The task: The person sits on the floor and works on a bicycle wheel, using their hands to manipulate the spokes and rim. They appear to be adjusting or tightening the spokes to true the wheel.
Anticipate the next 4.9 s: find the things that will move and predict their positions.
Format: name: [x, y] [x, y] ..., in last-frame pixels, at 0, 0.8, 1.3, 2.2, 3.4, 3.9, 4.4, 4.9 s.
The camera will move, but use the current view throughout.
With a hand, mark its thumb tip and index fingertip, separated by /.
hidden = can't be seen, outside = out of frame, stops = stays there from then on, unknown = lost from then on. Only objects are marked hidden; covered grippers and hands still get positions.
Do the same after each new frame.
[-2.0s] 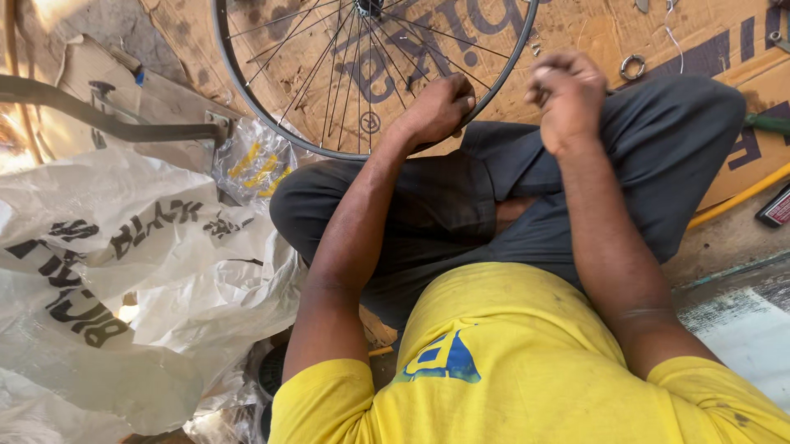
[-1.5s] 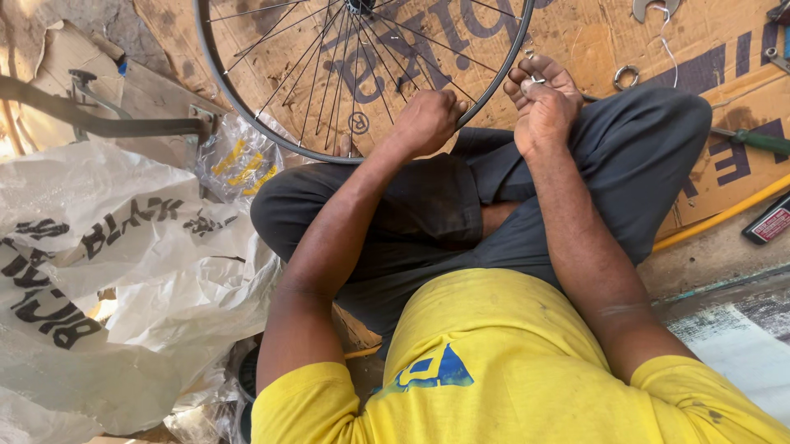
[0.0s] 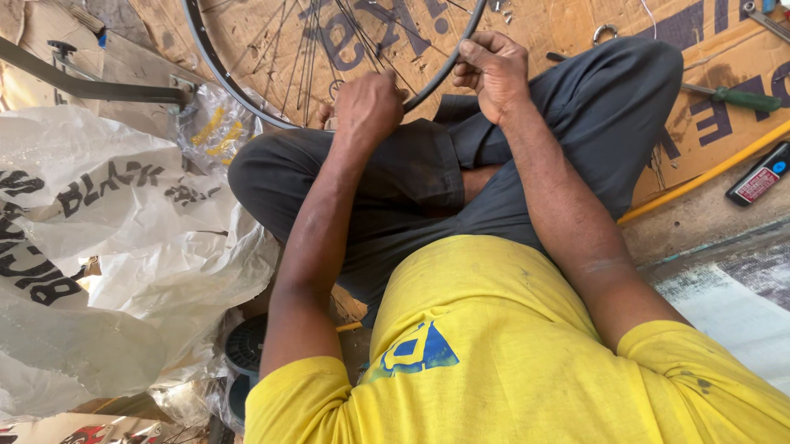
spoked bicycle wheel: [336, 31] [335, 30] [335, 21] outside outside [329, 1] [329, 4] [329, 9]
left hand: [403, 89]/[388, 87] [434, 59]/[421, 52] [433, 59]/[421, 53] [440, 56]/[426, 49] [443, 57]/[435, 67] [446, 54]/[432, 70] [445, 56]/[436, 68] [445, 49]/[431, 67]
right hand: [467, 43]/[467, 43] [453, 79]/[454, 73] [443, 79]/[448, 77] [447, 75]/[453, 68] [452, 73]/[456, 70] [452, 73]/[455, 68] [454, 69]/[456, 66] [489, 42]/[478, 37]

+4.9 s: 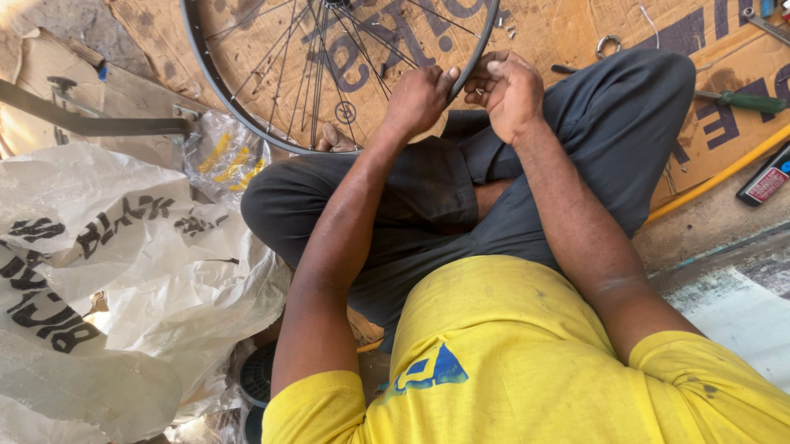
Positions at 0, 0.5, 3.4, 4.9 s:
spoked bicycle wheel: [338, 39] [337, 40] outside outside
left hand: [451, 74]/[438, 90] [452, 76]/[446, 88] outside outside
right hand: [496, 67]/[484, 63] [453, 64]/[452, 59] unknown

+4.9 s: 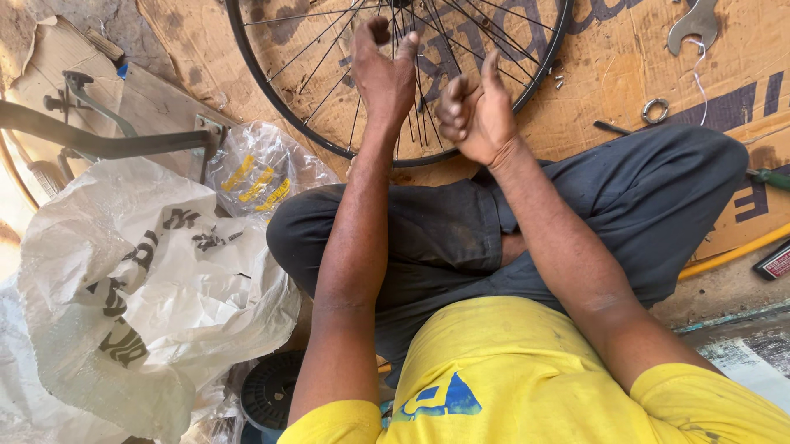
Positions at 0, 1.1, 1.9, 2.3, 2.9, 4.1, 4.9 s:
spoked bicycle wheel: [399, 43] [396, 72] [373, 75] [352, 78] [349, 85] [350, 82] [348, 93]
left hand: [413, 36]/[389, 27] [431, 116]/[422, 119] [461, 126]/[450, 136] [455, 91]/[449, 98] [459, 80]/[453, 85] [458, 81]/[450, 81] [455, 77]/[459, 91]
right hand: [484, 63]/[457, 99] [454, 137]/[465, 136] [488, 84]/[489, 82] [535, 61]/[540, 57] [524, 106]/[516, 90] [511, 106]/[505, 96] [503, 110]/[503, 109]

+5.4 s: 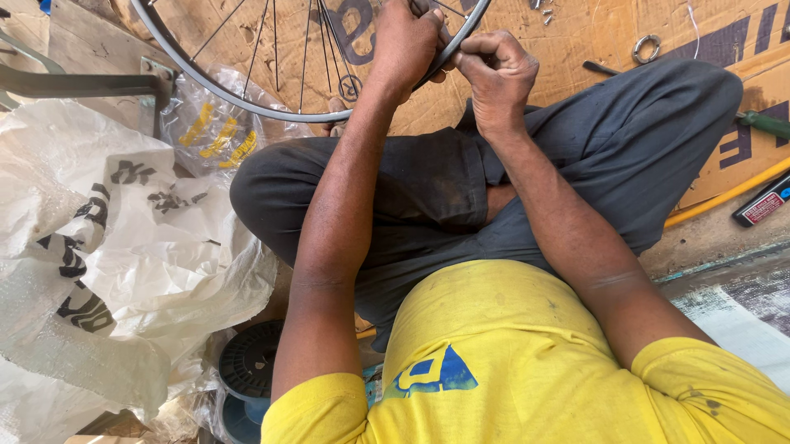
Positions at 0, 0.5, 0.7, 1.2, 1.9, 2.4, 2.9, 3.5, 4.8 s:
spoked bicycle wheel: [311, 28] [311, 31] [311, 31] [311, 34] [305, 23] [308, 5] [308, 11] [300, 10] [315, 24]
left hand: [434, 10]/[436, 17] [434, 13]/[436, 18] [434, 12]/[438, 21] [433, 15]/[437, 25] [444, 30]/[433, 42] [443, 36]/[435, 45] [446, 34]/[434, 53] [436, 21]/[430, 39] [409, 59]/[401, 45]
right hand: [457, 54]/[463, 52] [450, 54]/[457, 56] [452, 55]/[462, 57] [444, 55]/[458, 54] [443, 59]/[454, 48] [450, 56]/[461, 49] [451, 57]/[461, 51] [518, 29]/[512, 7] [459, 55]/[464, 51]

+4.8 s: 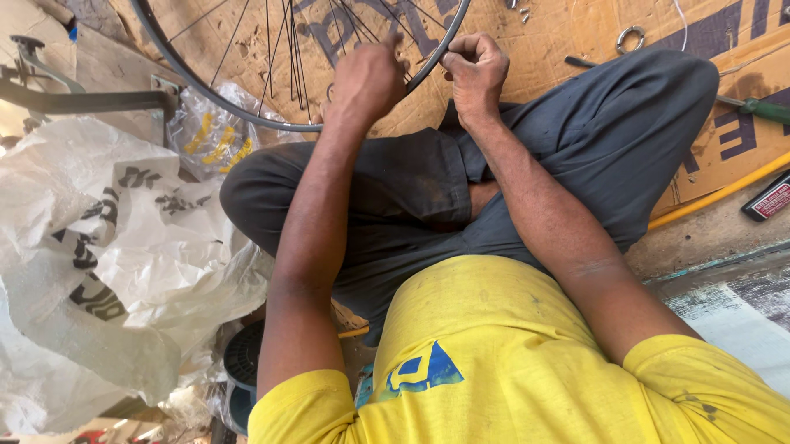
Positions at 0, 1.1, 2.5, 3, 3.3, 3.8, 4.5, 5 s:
spoked bicycle wheel: [300, 32] [295, 31] [293, 19] stops
left hand: [395, 62]/[387, 48] [428, 44]/[421, 54] [423, 51]/[412, 63] [422, 54]/[412, 67] [419, 57]/[414, 63] [420, 51]/[409, 63] [417, 53]/[408, 64] [405, 65]/[396, 73]
right hand: [445, 55]/[449, 51] [433, 64]/[441, 63] [428, 68]/[430, 67] stops

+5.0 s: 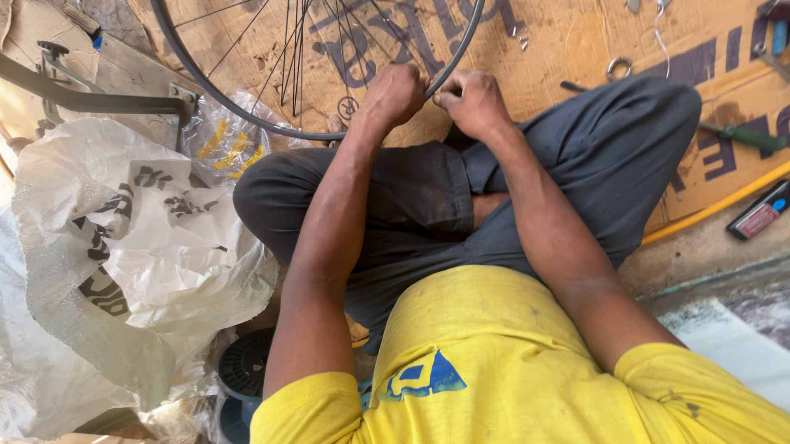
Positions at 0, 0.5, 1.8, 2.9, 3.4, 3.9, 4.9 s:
spoked bicycle wheel: [317, 35] outside [310, 35] [311, 47] [314, 44] [308, 71] [313, 64]
left hand: [419, 86]/[410, 93] outside [399, 40]/[387, 40] [433, 50]/[423, 52] [432, 44]/[428, 47] [434, 55]/[439, 75] [431, 54]/[438, 69]
right hand: [440, 94]/[446, 93] outside [552, 38]/[560, 11] unknown

